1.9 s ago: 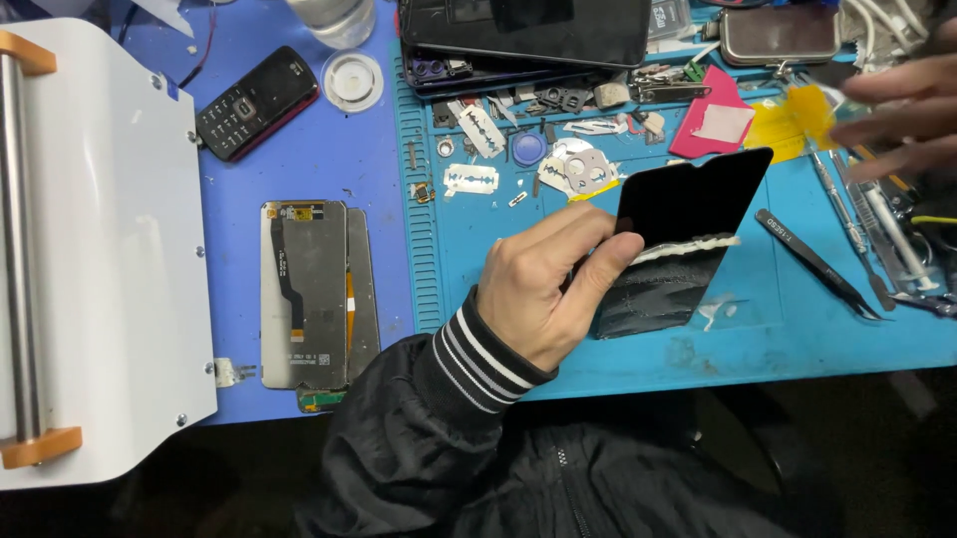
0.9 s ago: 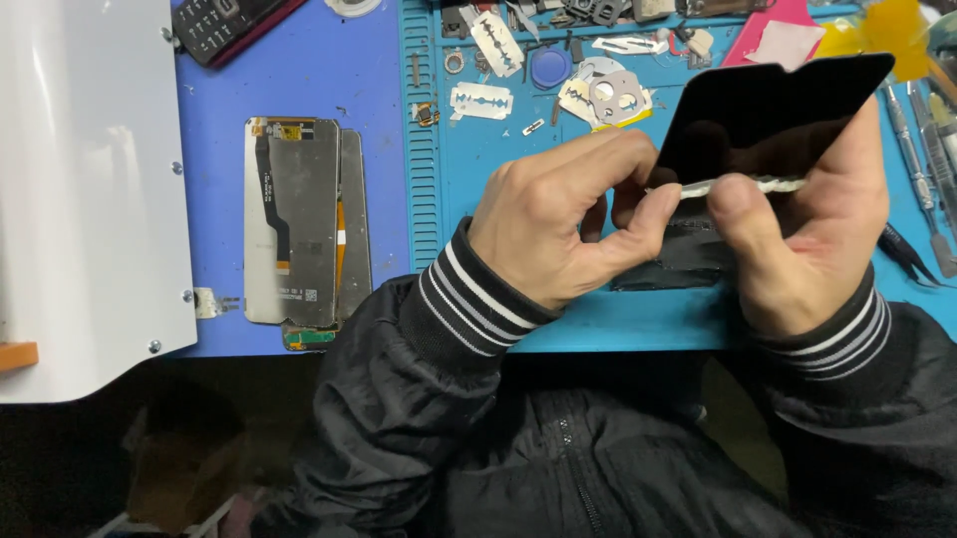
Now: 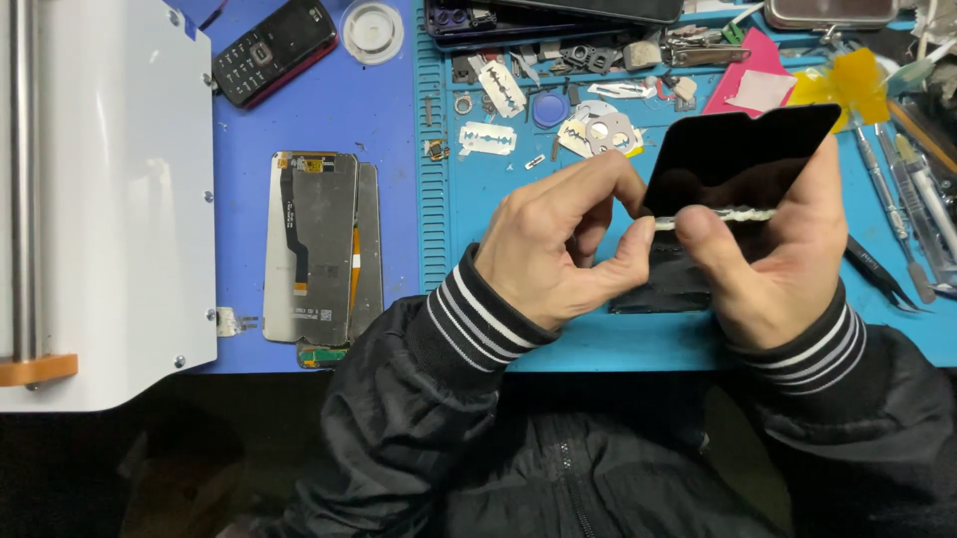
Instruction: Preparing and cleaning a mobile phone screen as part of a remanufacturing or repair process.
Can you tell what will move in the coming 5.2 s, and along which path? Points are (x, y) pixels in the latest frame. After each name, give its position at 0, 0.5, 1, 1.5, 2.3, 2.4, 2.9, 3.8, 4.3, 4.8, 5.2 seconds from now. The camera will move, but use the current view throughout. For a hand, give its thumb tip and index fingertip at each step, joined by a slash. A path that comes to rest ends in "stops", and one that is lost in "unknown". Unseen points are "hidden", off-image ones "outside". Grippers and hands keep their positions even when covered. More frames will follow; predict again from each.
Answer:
left hand: (643, 228)/(627, 224) (644, 196)/(634, 211) (637, 222)/(625, 204) (643, 208)/(619, 217) (643, 216)/(620, 215) (647, 218)/(624, 215) (667, 202)/(641, 212) (690, 205)/(698, 139) (705, 199)/(699, 126) (708, 193)/(694, 169) (683, 212)/(687, 186)
right hand: (697, 216)/(740, 137) (673, 217)/(748, 126) (668, 200)/(740, 117) (701, 202)/(733, 120) (684, 206)/(736, 127) (690, 201)/(737, 123) (723, 209)/(733, 114) (742, 166)/(726, 123) (755, 195)/(738, 100) (727, 206)/(740, 128) (740, 178)/(734, 108)

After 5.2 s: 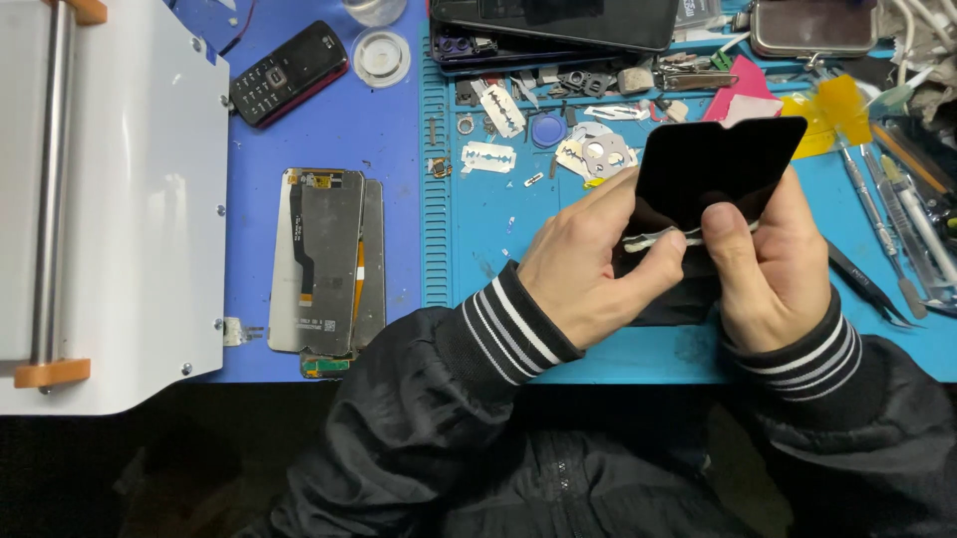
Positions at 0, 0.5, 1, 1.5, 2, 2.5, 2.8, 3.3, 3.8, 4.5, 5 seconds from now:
left hand: (674, 238)/(677, 214) (694, 215)/(703, 175) (705, 216)/(706, 173) (696, 227)/(693, 191) (692, 229)/(693, 202) (694, 231)/(696, 194) (696, 229)/(695, 187) (696, 230)/(691, 202) (693, 231)/(687, 207) (695, 236)/(683, 215) (694, 239)/(678, 216)
right hand: (726, 207)/(720, 142) (731, 231)/(718, 134) (736, 211)/(716, 132) (752, 183)/(757, 191) (765, 206)/(752, 194) (766, 209)/(745, 200) (752, 197)/(748, 216) (756, 197)/(750, 232) (780, 211)/(737, 201) (759, 215)/(738, 212) (748, 233)/(737, 221)

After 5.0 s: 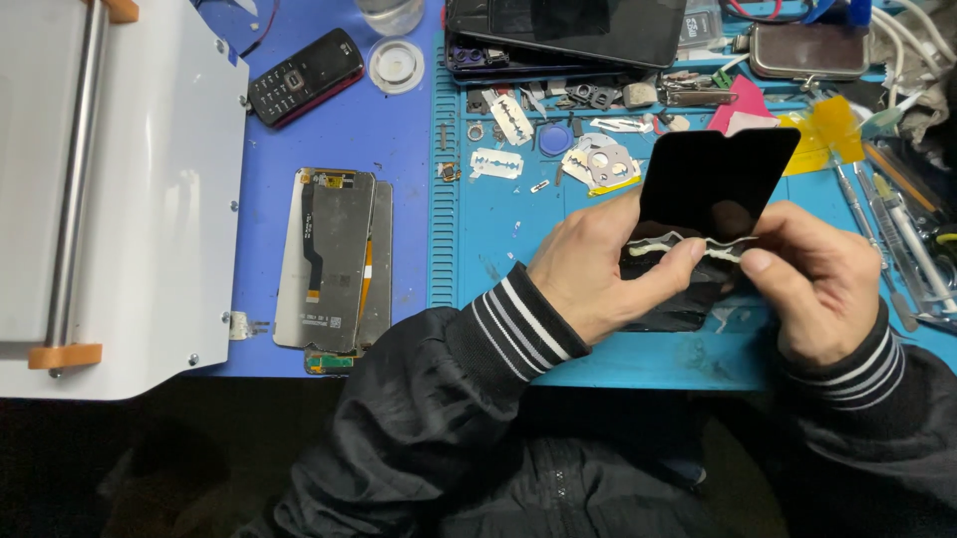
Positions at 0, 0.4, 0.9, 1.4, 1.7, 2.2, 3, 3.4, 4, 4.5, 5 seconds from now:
left hand: (694, 247)/(678, 228) (692, 246)/(676, 230) (691, 244)/(682, 229) (690, 245)/(678, 227) (687, 242)/(671, 233) (688, 243)/(681, 228) (685, 244)/(679, 229) (683, 246)/(681, 226) (698, 228)/(674, 177) (673, 235)/(664, 177) (665, 232)/(662, 191)
right hand: (744, 249)/(733, 238) (721, 241)/(731, 240) (740, 226)/(743, 248) (748, 218)/(747, 241) (747, 232)/(736, 236) (740, 228)/(741, 239) (731, 237)/(729, 227) (711, 228)/(721, 222) (710, 248)/(715, 220) (703, 215)/(714, 173) (690, 247)/(713, 156)

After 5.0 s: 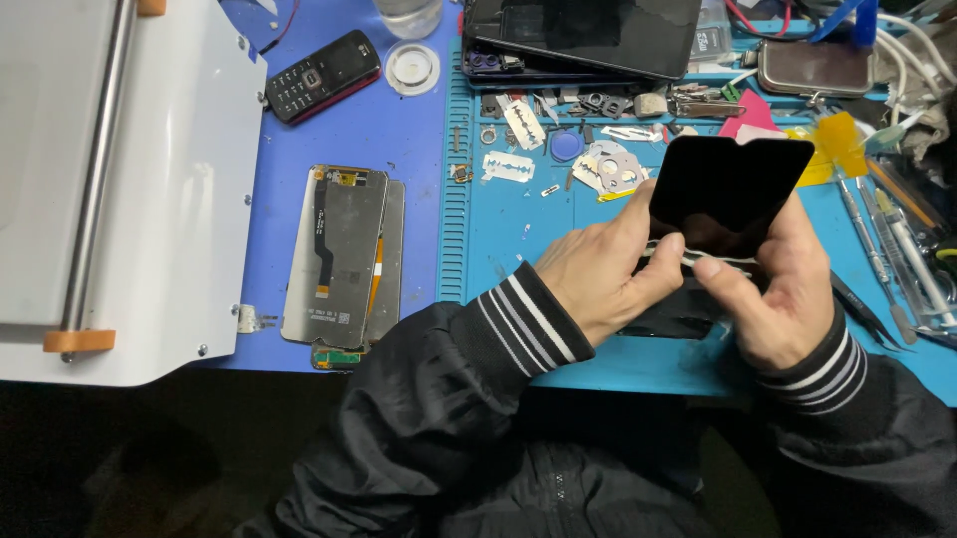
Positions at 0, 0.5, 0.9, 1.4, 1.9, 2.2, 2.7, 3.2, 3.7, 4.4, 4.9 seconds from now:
left hand: (678, 239)/(675, 200) (686, 225)/(681, 192) (663, 254)/(676, 202) (680, 243)/(680, 199) (682, 231)/(688, 189) (671, 225)/(636, 248) (647, 257)/(652, 227) (656, 220)/(618, 245) (645, 248)/(630, 252) (645, 261)/(635, 254) (649, 242)/(634, 252)
right hand: (701, 255)/(726, 167) (687, 245)/(726, 158) (704, 238)/(726, 165) (691, 257)/(736, 163) (682, 249)/(735, 152) (683, 256)/(732, 164) (684, 234)/(752, 180) (668, 251)/(746, 194) (669, 258)/(751, 201) stops

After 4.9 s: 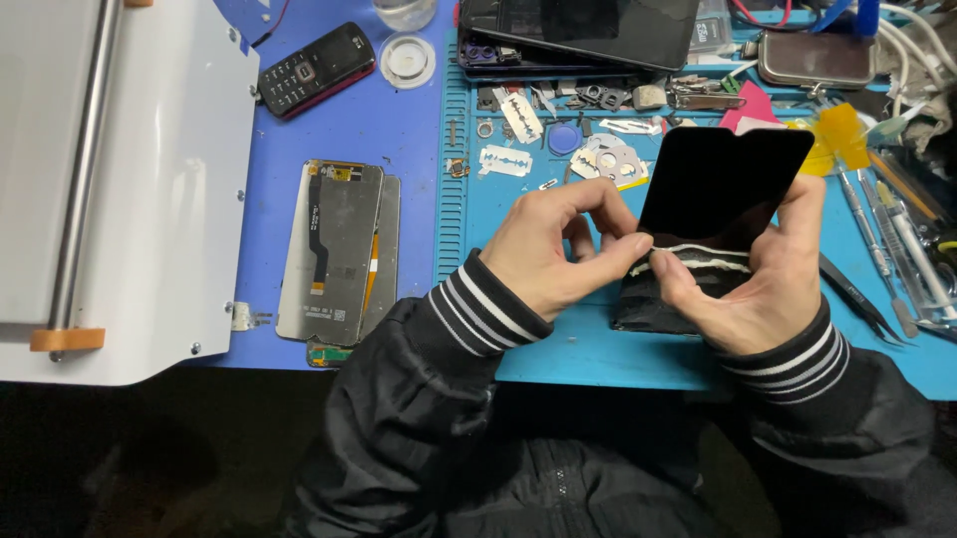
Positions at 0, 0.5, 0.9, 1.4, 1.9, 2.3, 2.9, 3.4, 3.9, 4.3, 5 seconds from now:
left hand: (644, 235)/(629, 245) (656, 247)/(645, 248) (648, 248)/(624, 245) (659, 252)/(639, 243) (648, 260)/(624, 250) (643, 211)/(631, 248) (648, 264)/(628, 261) (685, 244)/(668, 215) (686, 254)/(684, 240) (714, 237)/(703, 219) (731, 243)/(728, 222)
right hand: (663, 252)/(743, 198) (660, 254)/(742, 196) (669, 255)/(735, 199) (664, 248)/(729, 184) (675, 248)/(722, 177) (674, 248)/(733, 169) (690, 237)/(730, 167) (711, 262)/(726, 176) (713, 242)/(727, 235) (717, 266)/(727, 234) (744, 258)/(738, 229)

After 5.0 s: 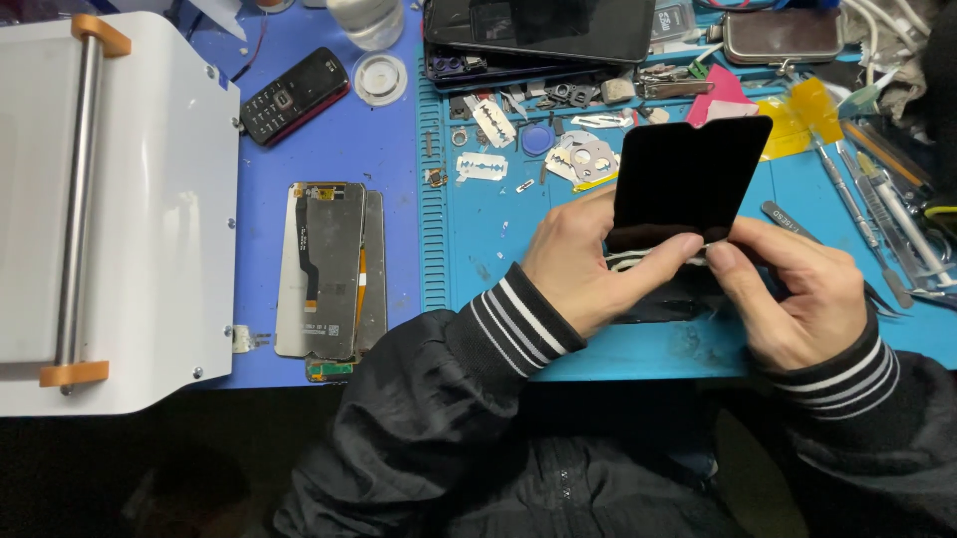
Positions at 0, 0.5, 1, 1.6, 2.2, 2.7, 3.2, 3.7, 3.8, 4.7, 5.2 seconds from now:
left hand: (691, 237)/(690, 216) (697, 242)/(691, 222) (686, 254)/(688, 238) (686, 263)/(686, 243) (684, 258)/(685, 239) (678, 258)/(682, 238) (677, 256)/(670, 242) (668, 233)/(654, 250) (673, 238)/(660, 248) (670, 256)/(659, 241) (663, 262)/(649, 245)
right hand: (719, 248)/(711, 219) (720, 241)/(718, 234) (723, 231)/(723, 239) (719, 237)/(721, 253) (716, 238)/(721, 250) (731, 256)/(724, 214) (711, 260)/(711, 246) (703, 256)/(707, 253) (701, 263)/(701, 240) (732, 265)/(707, 241) (728, 250)/(708, 252)

